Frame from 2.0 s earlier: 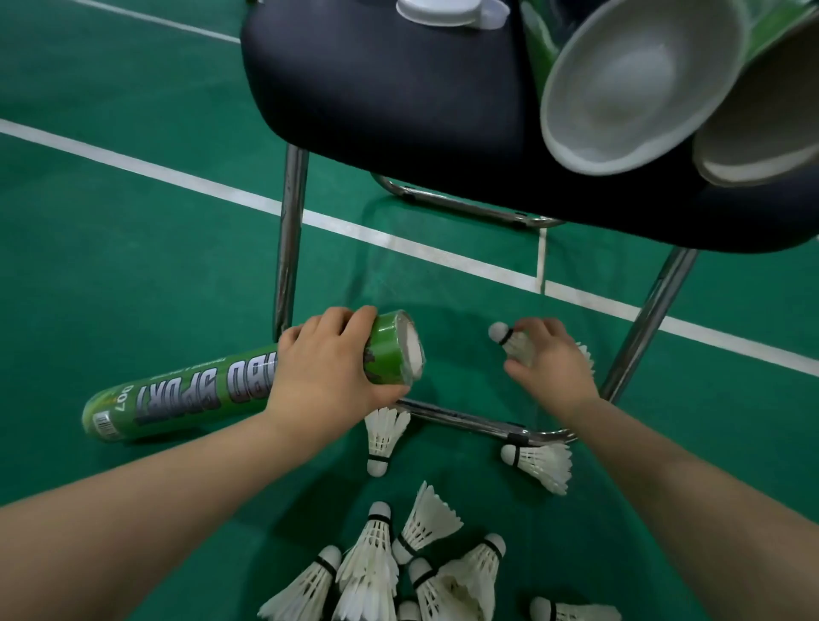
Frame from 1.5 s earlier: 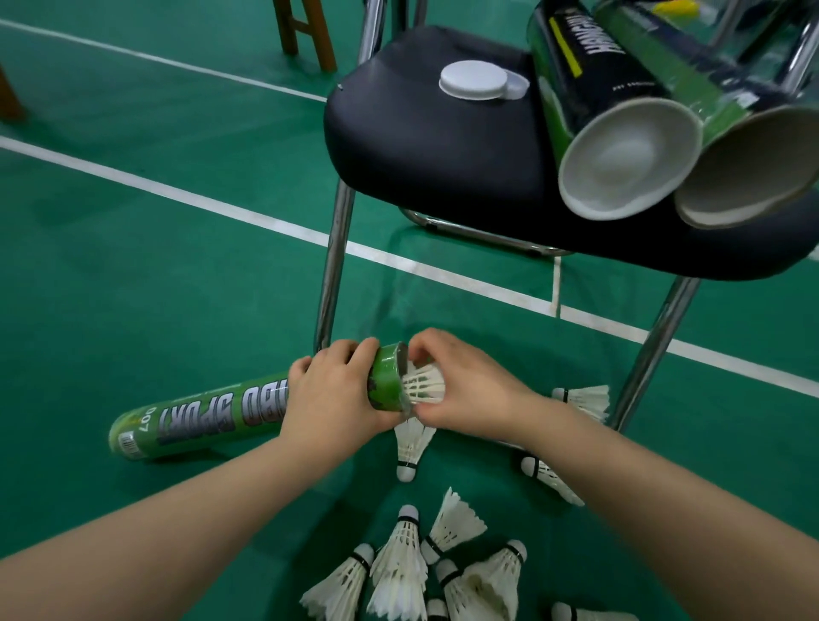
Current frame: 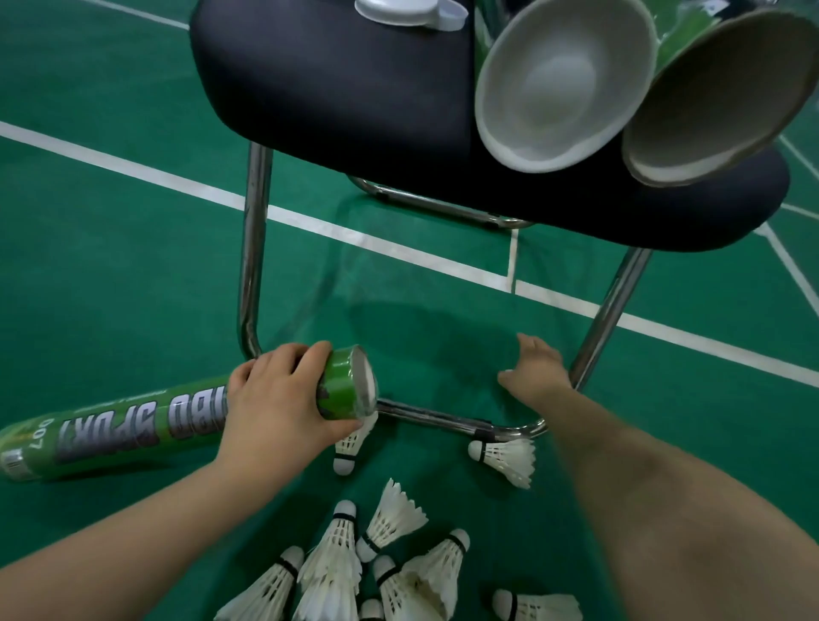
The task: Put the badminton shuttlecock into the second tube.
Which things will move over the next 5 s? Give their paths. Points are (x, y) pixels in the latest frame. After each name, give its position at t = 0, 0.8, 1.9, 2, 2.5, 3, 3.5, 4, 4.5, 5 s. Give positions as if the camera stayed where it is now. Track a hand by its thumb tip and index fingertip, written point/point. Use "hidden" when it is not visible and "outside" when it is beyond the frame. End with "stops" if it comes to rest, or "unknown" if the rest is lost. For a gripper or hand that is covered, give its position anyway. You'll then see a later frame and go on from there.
green SPORT shuttlecock tube: (186, 417) (199, 410) (95, 427) (62, 440) (93, 370) outside (47, 437) (46, 446) (30, 465) (22, 487)
white feather shuttlecock: hidden (494, 355) (288, 377) (245, 401) hidden hidden hidden hidden hidden hidden
white feather shuttlecock: (351, 444) (351, 444) (351, 444) (351, 444) (351, 444) (351, 444) (346, 437) (323, 357) (241, 394) hidden
left hand: (364, 419)/(329, 345) (370, 412)/(336, 338) (312, 410)/(274, 322) (296, 422)/(256, 334) (148, 428)/(117, 334) (209, 402)/(168, 317) (263, 413)/(231, 336) (270, 421)/(239, 346) (262, 430)/(222, 356) (268, 462)/(235, 372)
right hand: (500, 372)/(516, 332) (497, 371)/(502, 344) (322, 271)/(353, 275) (351, 283)/(349, 278) outside/(74, 419) (301, 268)/(283, 316) (353, 432)/(359, 405) (346, 328)/(347, 348) (227, 351)/(221, 379) (140, 436)/(188, 416)

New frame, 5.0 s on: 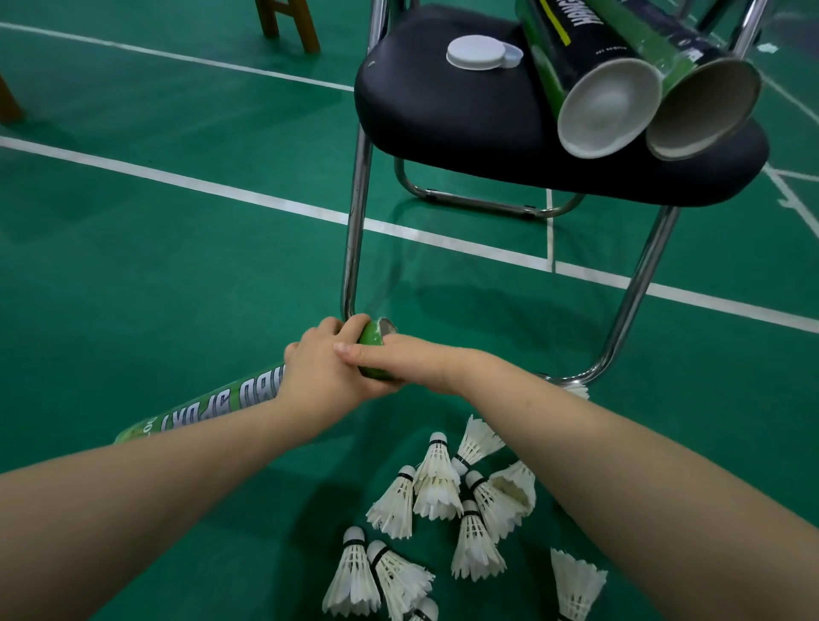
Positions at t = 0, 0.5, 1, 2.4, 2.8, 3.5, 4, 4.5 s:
green SPORT shuttlecock tube: (256, 391) (286, 384) (313, 390) (270, 375) (246, 379) (261, 391) (283, 391) (276, 375)
white feather shuttlecock: (576, 391) (576, 391) (563, 398) (399, 322) (354, 319) hidden hidden hidden
white feather shuttlecock: (476, 443) (476, 443) (476, 443) (476, 443) (476, 443) (476, 443) (471, 444) (466, 336)
left hand: (402, 377)/(369, 321) (428, 388)/(396, 324) (452, 398)/(423, 332) (411, 375)/(379, 308) (371, 369)/(356, 308) (399, 410)/(379, 331) (419, 409)/(401, 339) (410, 383)/(387, 316)
right hand: (332, 352)/(340, 352) (518, 323)/(518, 329) (578, 434)/(563, 376) (413, 335)/(401, 318) (339, 384)/(347, 381) (436, 375)/(439, 351) (490, 443)/(459, 405) (460, 352)/(475, 317)

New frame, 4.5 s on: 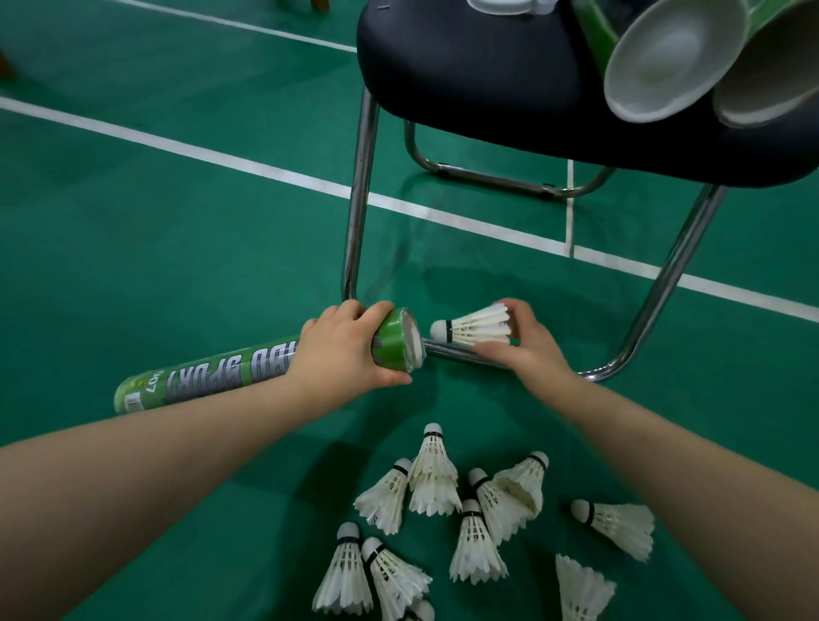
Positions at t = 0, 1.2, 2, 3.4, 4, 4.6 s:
green SPORT shuttlecock tube: (267, 364) (275, 378) (382, 387) (297, 382) (279, 393) (240, 412)
white feather shuttlecock: (617, 524) (617, 524) (629, 534) (474, 405) hidden hidden
left hand: (414, 378)/(390, 303) (424, 409)/(407, 322) (537, 447)/(517, 351) (459, 417)/(433, 328) (441, 434)/(422, 339) (393, 437)/(372, 350)
right hand: (469, 346)/(487, 306) (364, 350)/(368, 353) (635, 556)/(632, 498) (459, 381)/(445, 394) (420, 353)/(417, 385) (482, 523)/(482, 489)

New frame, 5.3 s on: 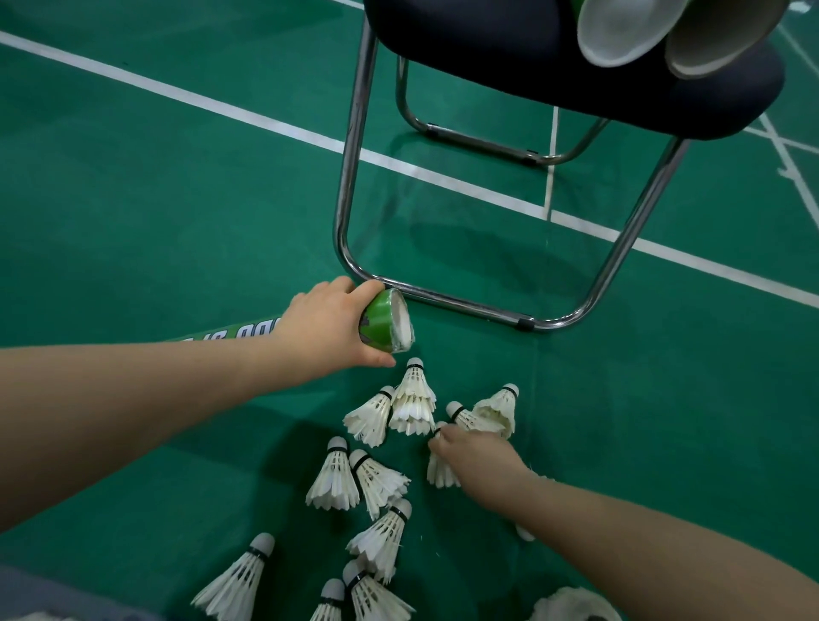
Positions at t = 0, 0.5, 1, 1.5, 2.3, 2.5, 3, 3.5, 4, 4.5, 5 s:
green SPORT shuttlecock tube: (266, 328) (271, 320) (269, 316) (271, 317) (276, 348) (279, 352) (279, 355) (279, 351) (278, 335) stops
white feather shuttlecock: (440, 461) (467, 304) (418, 306) (410, 298) hidden hidden hidden hidden hidden hidden hidden
white feather shuttlecock: (470, 420) (470, 420) (470, 420) (470, 420) (470, 420) (469, 419) (469, 429) (475, 355) (448, 322) (426, 317) (416, 304)
left hand: (399, 362)/(384, 285) (403, 353)/(388, 281) (408, 350)/(393, 275) (396, 335)/(391, 273) (422, 392)/(411, 316) (423, 397)/(413, 321) (424, 402)/(415, 325) (422, 394)/(411, 322) (422, 365)/(404, 291) (421, 357)/(401, 283) (417, 352)/(399, 280)
right hand: (465, 455)/(437, 437) (479, 284)/(475, 290) (422, 284)/(441, 259) (371, 332)/(360, 322) (463, 383)/(470, 371) (459, 430)/(476, 395) (483, 433)/(472, 405) (467, 372)/(467, 340) (464, 332)/(470, 286) (432, 310)/(438, 304) (381, 353)/(376, 336)

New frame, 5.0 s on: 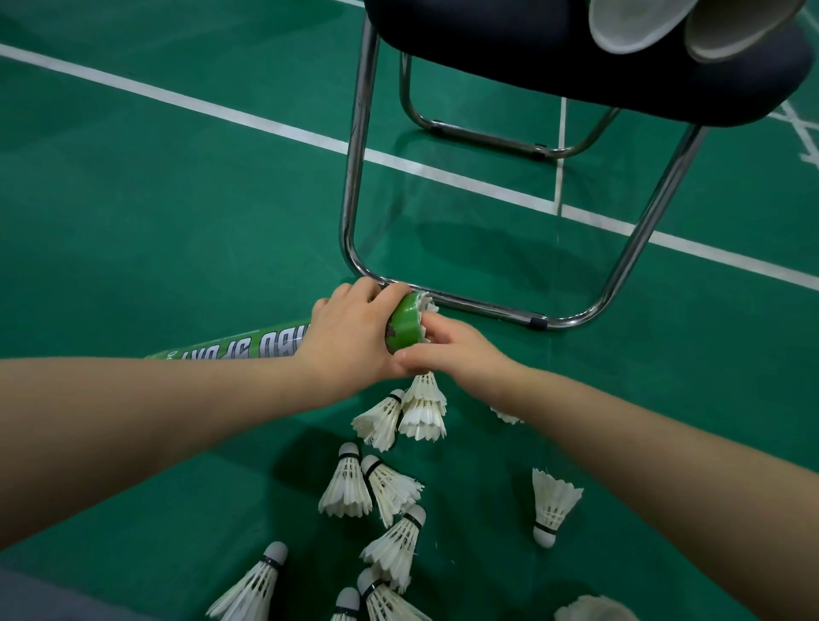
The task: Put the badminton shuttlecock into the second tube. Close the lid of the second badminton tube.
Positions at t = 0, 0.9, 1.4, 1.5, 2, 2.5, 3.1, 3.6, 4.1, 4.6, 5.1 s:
green SPORT shuttlecock tube: (284, 342) (274, 300) (325, 304) (346, 284) (360, 255) (368, 208) (375, 208) (380, 216) (375, 219) (379, 239) (379, 217)
white round tube lid: hidden outside outside outside outside outside outside outside outside (413, 101) (405, 114)
left hand: (427, 358)/(407, 284) (402, 299)/(396, 224) (374, 190)/(358, 139) (357, 163)/(342, 122) (423, 167)/(360, 104) (426, 109)/(374, 58) (442, 108)/(387, 61) (451, 120)/(400, 70) (447, 123)/(389, 67) (449, 147)/(394, 84) (380, 20)/(427, 55)
right hand: (390, 362)/(385, 342) (360, 304)/(368, 292) (354, 157)/(345, 126) (341, 131)/(325, 107) outside outside outside outside outside (405, 46)/(390, 64) (409, 57)/(389, 69)

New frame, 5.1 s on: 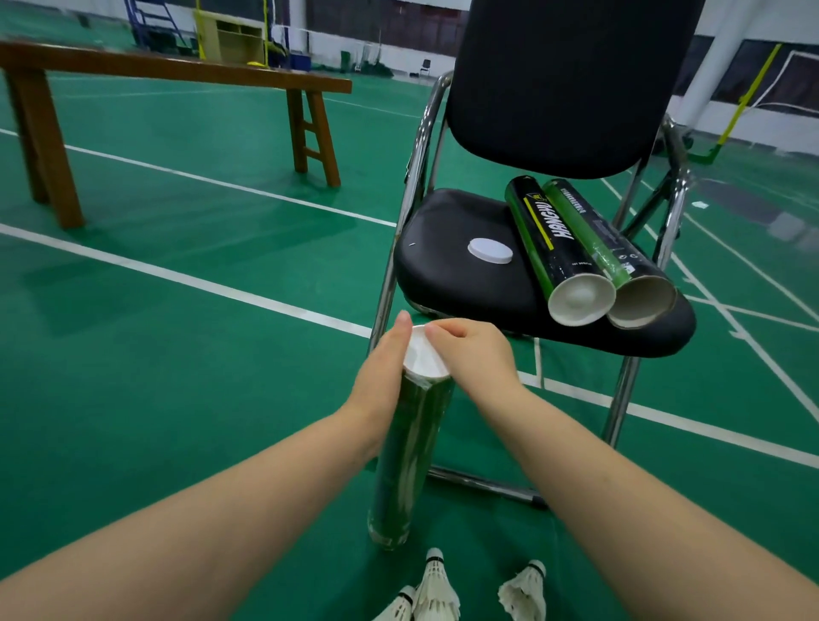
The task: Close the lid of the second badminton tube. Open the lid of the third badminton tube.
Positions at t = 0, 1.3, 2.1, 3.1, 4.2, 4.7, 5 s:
green SPORT shuttlecock tube: (412, 435) (416, 451) (393, 330) (806, 193) (816, 239) stops
white round tube lid: (426, 352) (425, 357) (451, 441) (795, 276) hidden hidden outside
green and dark gray shuttlecock tube: (598, 239) (598, 239) (598, 239) (598, 239) (598, 239) (683, 196) (582, 140)
left hand: (416, 313)/(445, 329) (420, 338)/(433, 357) (525, 491)/(428, 275) (770, 305)/(760, 181) (630, 270)/(650, 232) (706, 311)/(774, 198) (627, 268)/(733, 92)
right hand: (431, 324)/(417, 328) (402, 353)/(433, 373) (408, 445)/(415, 279) (742, 285)/(787, 212) (660, 288)/(669, 252) (802, 273)/(794, 210) (772, 205)/(759, 121)

